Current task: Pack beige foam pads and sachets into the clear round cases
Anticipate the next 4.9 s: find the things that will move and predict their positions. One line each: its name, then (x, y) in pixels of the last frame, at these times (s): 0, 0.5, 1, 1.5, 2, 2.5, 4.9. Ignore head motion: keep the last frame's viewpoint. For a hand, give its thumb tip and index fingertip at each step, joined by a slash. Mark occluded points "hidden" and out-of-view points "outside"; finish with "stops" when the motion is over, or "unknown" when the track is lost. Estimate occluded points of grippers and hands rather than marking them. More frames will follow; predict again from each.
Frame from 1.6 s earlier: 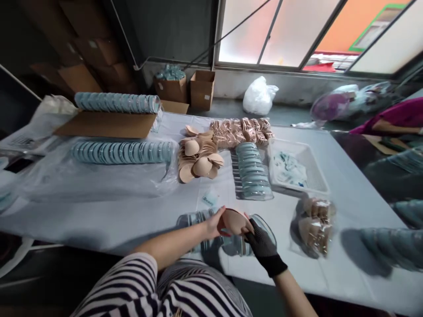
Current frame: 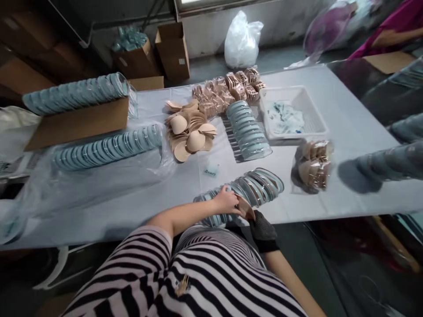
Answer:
small white and teal sachet: (211, 168) (211, 168) (211, 168) (211, 168) (218, 171) (224, 177) hidden
left hand: (242, 216)/(236, 210) (243, 218)/(240, 214) (241, 213)/(240, 210) (228, 183)/(229, 180) (221, 167)/(219, 167) (224, 170)/(220, 175) (227, 190)/(230, 181)
right hand: (250, 217)/(249, 215) (243, 216)/(240, 214) (239, 220)/(238, 214) (245, 219)/(241, 218) (244, 181)/(243, 176) (226, 172)/(224, 174) (253, 178)/(251, 171)

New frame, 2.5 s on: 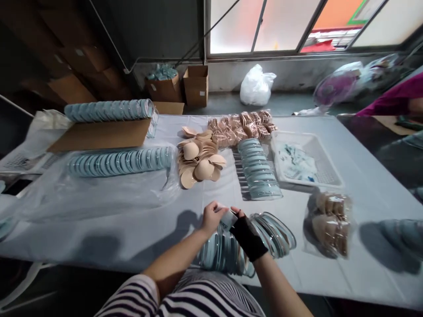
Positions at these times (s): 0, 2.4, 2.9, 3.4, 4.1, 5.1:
stack of clear round cases: (245, 245) (245, 245) (250, 240) (249, 236) (248, 232) (241, 238)
beige foam pad pair: hidden (251, 223) (247, 279) (231, 250) hidden hidden
left hand: (229, 209)/(224, 214) (230, 234)/(234, 223) (226, 264)/(231, 248) (225, 264)/(226, 254) (225, 259)/(228, 248) (229, 199)/(231, 195)
right hand: (231, 213)/(228, 213) (261, 229)/(258, 217) (250, 295)/(255, 276) (233, 267)/(239, 257) (226, 262)/(226, 259) (288, 173)/(302, 162)

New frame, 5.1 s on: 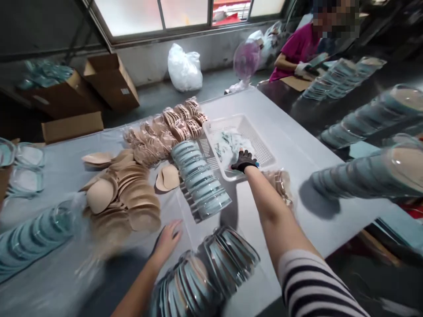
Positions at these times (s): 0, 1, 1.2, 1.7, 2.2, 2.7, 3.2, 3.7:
handful of white and teal sachets: hidden (171, 232) (167, 241) (171, 247) hidden hidden hidden hidden
small white and teal sachet: hidden hidden hidden hidden (161, 237) (168, 235) (122, 266) hidden
beige foam pad pair: hidden hidden hidden (132, 221) (132, 221) (142, 221) (133, 304) outside
left hand: (180, 230)/(182, 221) (151, 234)/(166, 230) (155, 240)/(154, 236) (161, 246)/(165, 242) (157, 240)/(161, 238) (148, 214)/(146, 212) (131, 270)/(128, 264) outside
right hand: (230, 167)/(239, 149) (179, 227)/(176, 216) (171, 227)/(171, 226) (167, 229)/(168, 237) (165, 228)/(174, 232) (169, 226)/(173, 228) (119, 274)/(117, 244) outside

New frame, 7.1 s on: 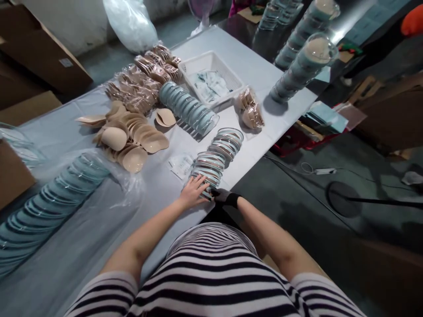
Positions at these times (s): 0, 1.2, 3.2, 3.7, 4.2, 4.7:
stack of clear round cases: (215, 161) (227, 169) (226, 172) (225, 170) stops
left hand: (207, 199)/(209, 184) (231, 158)/(221, 141) (226, 139)/(225, 142) (225, 140)/(224, 143) (225, 143)/(222, 136) (228, 151)/(223, 136)
right hand: (210, 197)/(208, 197) (222, 134)/(223, 133) (217, 140)/(219, 146) (236, 160)/(237, 161) (221, 155)/(223, 158) (237, 165)/(240, 168)

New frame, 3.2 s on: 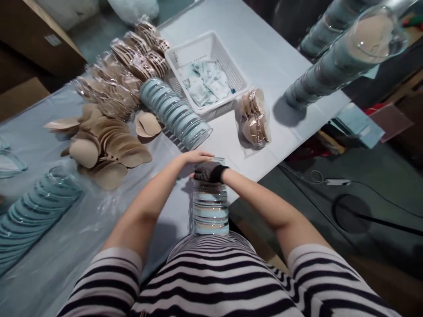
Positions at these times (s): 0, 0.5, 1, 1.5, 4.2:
stack of clear round cases: (211, 200) (211, 196) (210, 197) (211, 195) (204, 180)
left hand: (213, 163)/(214, 162) (212, 164)/(213, 163) (212, 167)/(211, 154) (215, 176)/(212, 155) (212, 217)/(214, 195)
right hand: (201, 163)/(205, 168) (226, 183)/(227, 186) (205, 182)/(208, 183) (224, 192)/(228, 196) (220, 212)/(221, 218)

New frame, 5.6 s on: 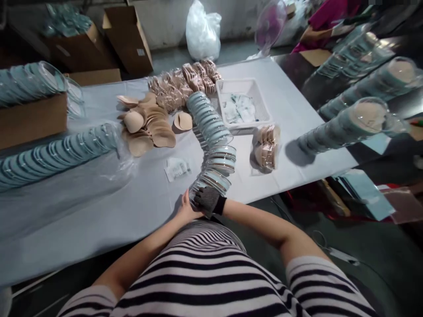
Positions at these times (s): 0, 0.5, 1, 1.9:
stack of clear round cases: (215, 174) (212, 182) (201, 190) outside
left hand: (202, 213)/(187, 190) (200, 214)/(188, 194) (183, 204)/(184, 198) unknown
right hand: (196, 206)/(196, 203) (222, 154)/(226, 147) (227, 169)/(226, 166) outside

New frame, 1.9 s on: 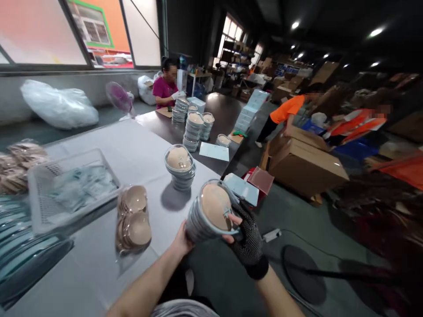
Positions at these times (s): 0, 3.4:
right hand: (224, 233)/(228, 214) (157, 181)/(160, 182)

